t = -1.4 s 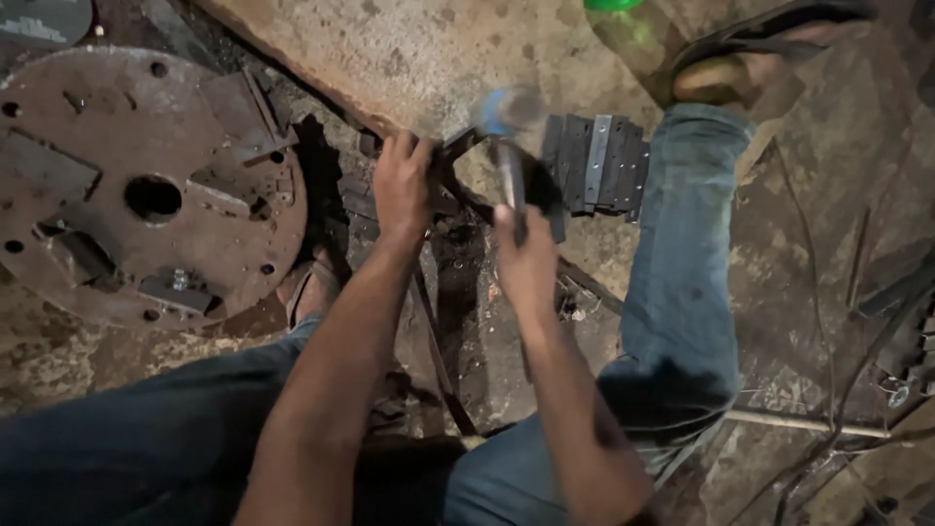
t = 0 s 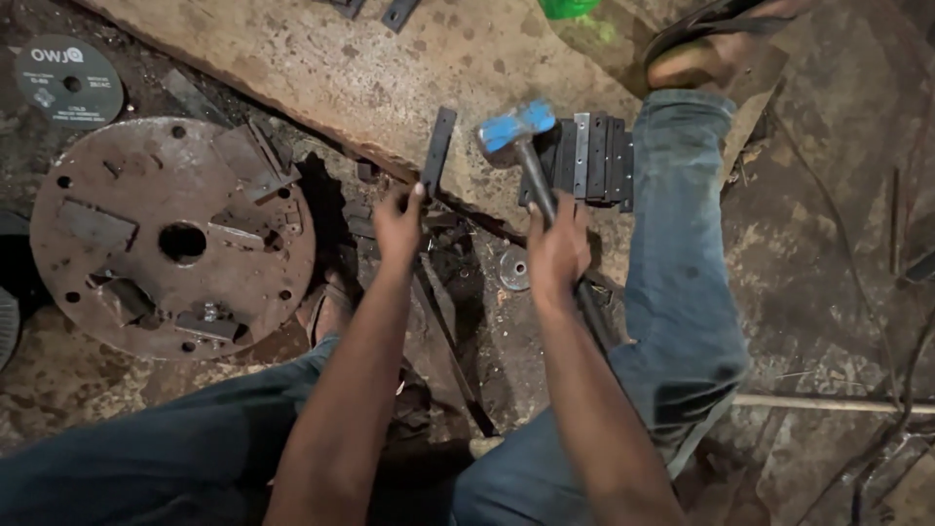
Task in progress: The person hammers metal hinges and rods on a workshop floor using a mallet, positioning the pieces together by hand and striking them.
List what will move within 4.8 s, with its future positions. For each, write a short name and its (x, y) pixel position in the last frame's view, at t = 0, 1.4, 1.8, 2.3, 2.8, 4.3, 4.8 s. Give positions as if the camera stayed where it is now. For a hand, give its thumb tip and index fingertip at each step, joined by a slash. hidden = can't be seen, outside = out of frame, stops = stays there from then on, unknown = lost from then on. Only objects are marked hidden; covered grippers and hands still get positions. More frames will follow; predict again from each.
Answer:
blue-headed hammer: (538, 183) (561, 186) stops
flat metal hinge plate with holes: (437, 153) (526, 218) (521, 216) stops
long rusty metal bar: (434, 304) (421, 259) (496, 228) (505, 236) (507, 238) (514, 237) (514, 241)
left hand: (420, 187)/(413, 190) (428, 269)/(414, 257) (486, 201)/(492, 189) (488, 195)/(500, 202) (492, 200)/(502, 197) (503, 203)/(505, 195) (505, 205)/(508, 195)
right hand: (536, 214)/(557, 195) (530, 227)/(530, 207) (524, 218)/(524, 204) (518, 229)/(516, 214) stops

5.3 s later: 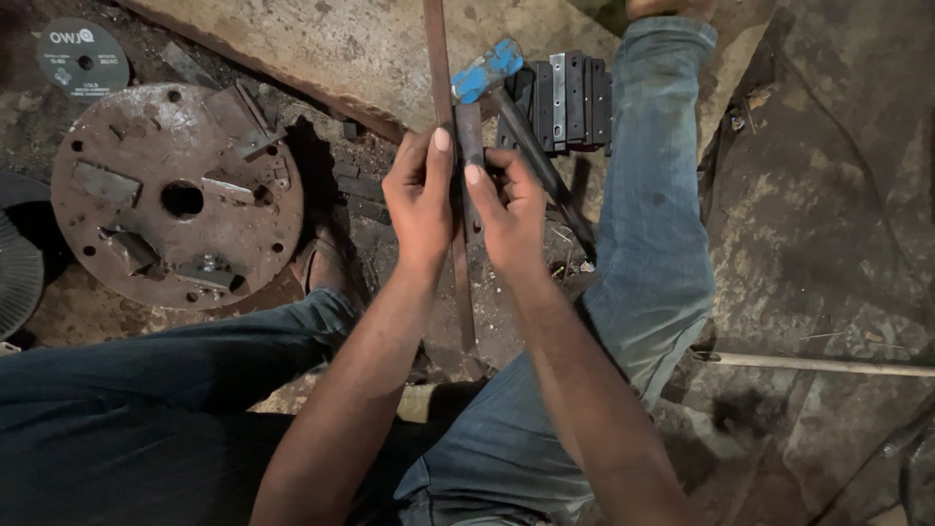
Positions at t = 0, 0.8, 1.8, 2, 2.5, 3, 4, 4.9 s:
flat metal hinge plate with holes: (470, 165) (494, 169) (490, 171) (490, 172) (487, 172) (490, 173) (470, 162) (396, 130)
long rusty metal bar: (449, 169) (457, 170) (466, 171) (467, 171) (463, 172) (464, 172) (411, 259) (385, 257)
left hand: (442, 137)/(452, 134) (449, 137)/(464, 136) (459, 141)/(469, 135) (458, 141)/(473, 145) (455, 141)/(470, 143) (459, 142)/(469, 138) (413, 248)/(403, 251) (373, 173)/(367, 145)
right hand: (472, 172)/(476, 159) (497, 163)/(496, 133) (495, 168)/(487, 148) (496, 171)/(489, 147) (495, 176)/(492, 143) (498, 177)/(492, 148) (462, 183)/(474, 160) (454, 157)/(476, 124)

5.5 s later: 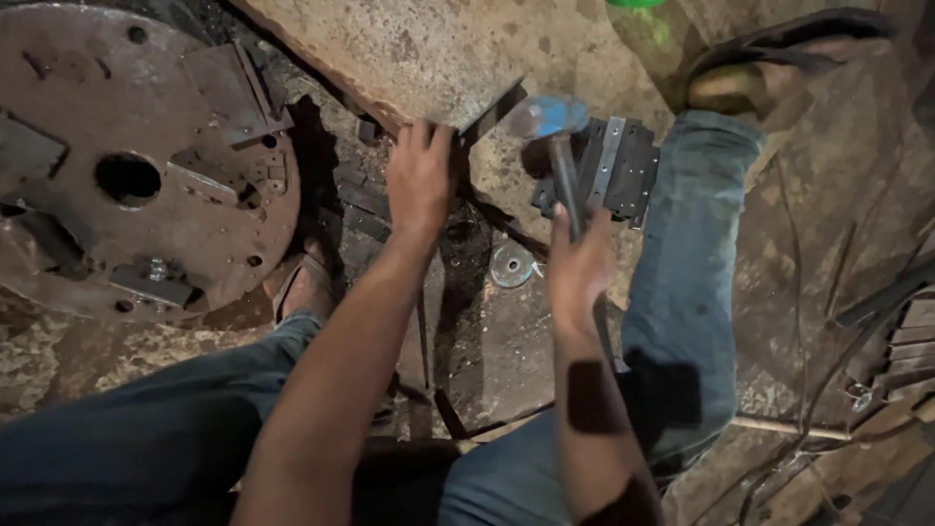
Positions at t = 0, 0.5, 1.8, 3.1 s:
blue-headed hammer: (564, 175) (518, 179) (521, 187) (573, 180)
flat metal hinge plate with holes: (484, 115) (473, 130) (473, 148) (459, 137)
left hand: (440, 153)/(446, 129) (447, 156)/(449, 135) (451, 163)/(459, 132) (443, 175)/(435, 174)
right hand: (560, 210)/(582, 209) (519, 214)/(528, 214) (525, 217)/(536, 210) (556, 208)/(569, 213)

